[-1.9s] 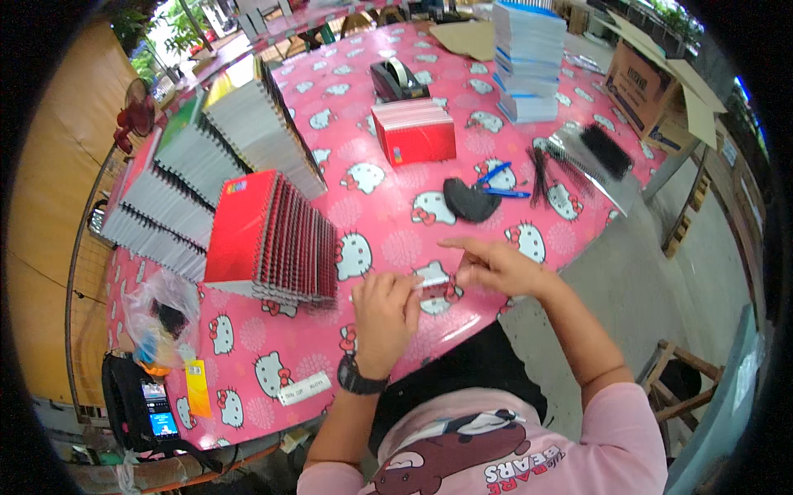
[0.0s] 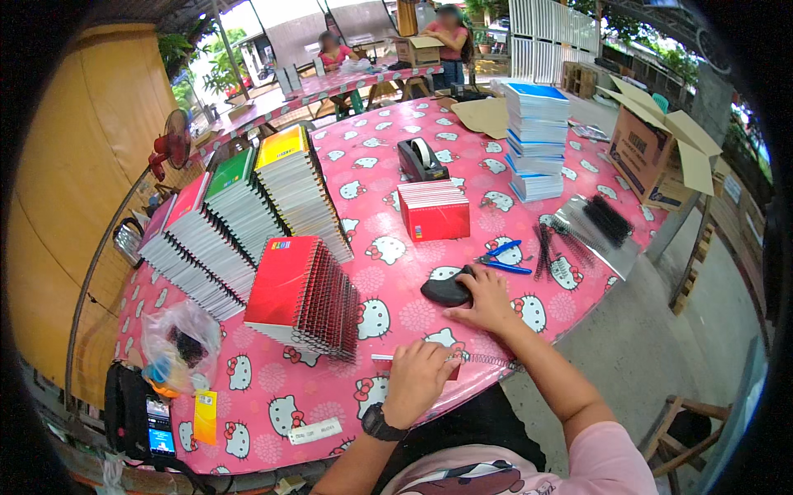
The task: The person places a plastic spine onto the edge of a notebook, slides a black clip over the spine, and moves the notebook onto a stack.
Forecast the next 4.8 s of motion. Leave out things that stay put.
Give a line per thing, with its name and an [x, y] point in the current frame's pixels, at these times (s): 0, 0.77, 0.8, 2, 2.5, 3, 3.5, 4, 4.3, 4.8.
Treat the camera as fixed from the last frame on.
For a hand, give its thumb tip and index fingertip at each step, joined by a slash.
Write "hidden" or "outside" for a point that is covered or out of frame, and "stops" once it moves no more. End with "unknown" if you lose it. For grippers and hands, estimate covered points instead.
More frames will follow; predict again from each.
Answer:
red notebook: [419, 363] [407, 362] [408, 361] [427, 359] [428, 359] [433, 354] [411, 357] [370, 367] [267, 284] [269, 282]
black spiral coil: [483, 359] [470, 363] [470, 363] [464, 358] [445, 357] [430, 344] [432, 350] [307, 310] [235, 280] [243, 284]
black curved rubber pad: [449, 288] [464, 317] [465, 318] [453, 341] [427, 336] [441, 319] [451, 311] stops
left hand: [457, 366]/[450, 354] [439, 374]/[431, 359] [440, 373]/[432, 359] [426, 362]/[397, 333] [428, 364]/[401, 350] [431, 357]/[408, 344] [416, 358]/[400, 352] [379, 350]/[349, 313] [247, 291]/[223, 274] [230, 293]/[229, 276]
right hand: [448, 311]/[461, 276] [466, 326]/[462, 308] [479, 325]/[467, 312] [469, 328]/[448, 335] [443, 342]/[431, 339] [437, 338]/[434, 306] [414, 362]/[415, 344] [378, 354]/[368, 326] [345, 229]/[342, 210] [300, 234]/[300, 232]

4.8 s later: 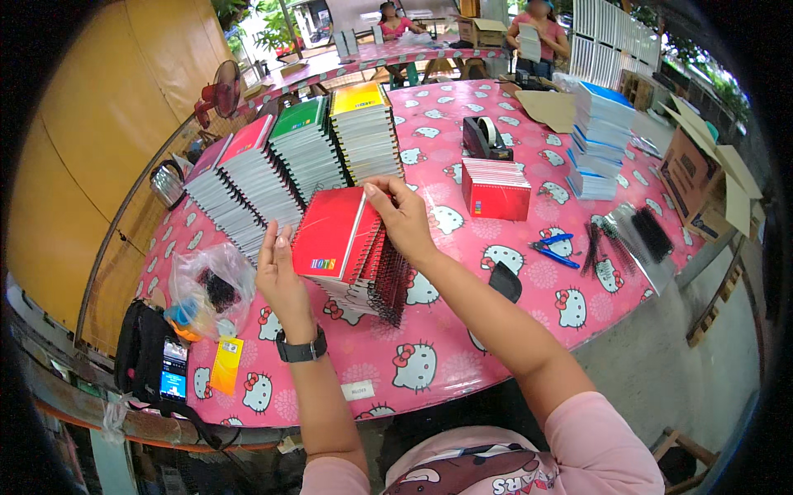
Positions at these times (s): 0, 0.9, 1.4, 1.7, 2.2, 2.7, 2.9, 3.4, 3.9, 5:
red notebook: [332, 231] [347, 225] stops
black spiral coil: [301, 230] [316, 222] [316, 222] hidden hidden hidden hidden hidden hidden hidden
red notebook: [499, 202] [499, 202] [502, 193] [501, 323] [505, 328] stops
left hand: [282, 239]/[281, 223] [245, 303]/[245, 276] [371, 372]/[357, 361] [470, 346]/[480, 318] [459, 350]/[481, 333] stops
right hand: [366, 189]/[364, 187] [462, 194]/[461, 185] [507, 185]/[510, 179] [482, 336]/[485, 321] [587, 237]/[597, 233] [600, 234]/[600, 225] [611, 235]/[612, 230] [587, 260]/[591, 255] [608, 231]/[610, 240] [605, 244]/[609, 238]

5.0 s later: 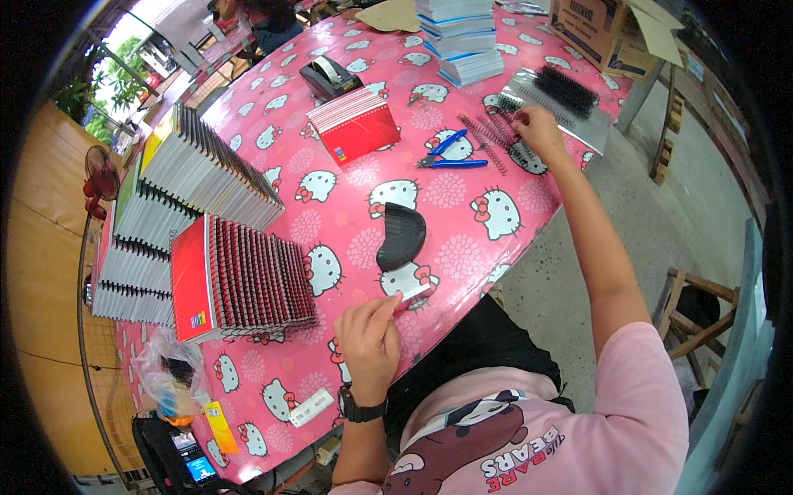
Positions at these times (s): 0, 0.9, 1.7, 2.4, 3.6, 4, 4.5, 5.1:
black curved rubber pad: [401, 236] [401, 236] [401, 236] [401, 236] [401, 236] [401, 236] [401, 250] [420, 281]
red notebook: [399, 303] [396, 309] [398, 305] [395, 306] [384, 315] [386, 317] [386, 320] [395, 316]
black spiral coil: [508, 127] [481, 144] [457, 271] [466, 255] [460, 287] [469, 291] [476, 308] [463, 310]
left hand: [387, 318]/[396, 296] [395, 312]/[392, 295] [396, 309]/[393, 296] [405, 306]/[392, 300] [419, 310]/[410, 292] [427, 313]/[416, 300] [433, 326]/[418, 310] [413, 322]/[389, 307]
right hand: [515, 123]/[518, 115] [487, 154]/[479, 151] [443, 288]/[429, 281] [440, 285]/[421, 283] [436, 307]/[437, 287] [420, 261]/[408, 231] [414, 273]/[398, 236] [447, 306]/[430, 290]

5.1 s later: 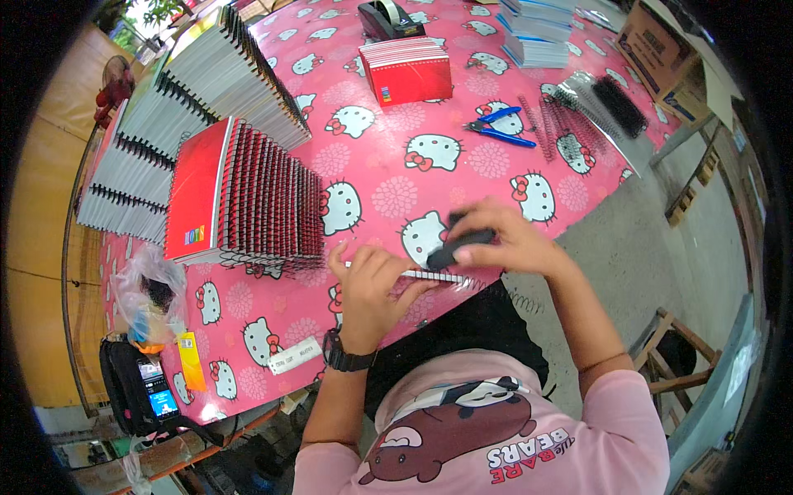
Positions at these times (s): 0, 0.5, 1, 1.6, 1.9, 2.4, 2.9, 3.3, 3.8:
black curved rubber pad: [458, 244] [448, 227] [429, 230] [452, 202] stops
red notebook: [406, 275] [428, 266] [436, 267] [430, 256] [413, 266] [358, 250] [217, 182] stops
black spiral coil: [477, 286] [472, 267] [449, 263] [433, 241] [435, 257] [436, 248] [260, 170] stops
left hand: [428, 286]/[409, 264] [423, 269]/[384, 239] [421, 270]/[396, 252] [426, 257]/[405, 248] [417, 272]/[400, 263] [358, 289]/[264, 236] [150, 229]/[164, 203] [144, 246]/[170, 202] [159, 375]/[159, 328]
right hand: [477, 278]/[459, 256] [462, 238]/[447, 232] [433, 244]/[428, 229] [418, 263]/[415, 234] [412, 278]/[413, 255] [342, 242]/[334, 209] [219, 111]/[223, 118] [227, 105]/[236, 131] [331, 119]/[325, 109]

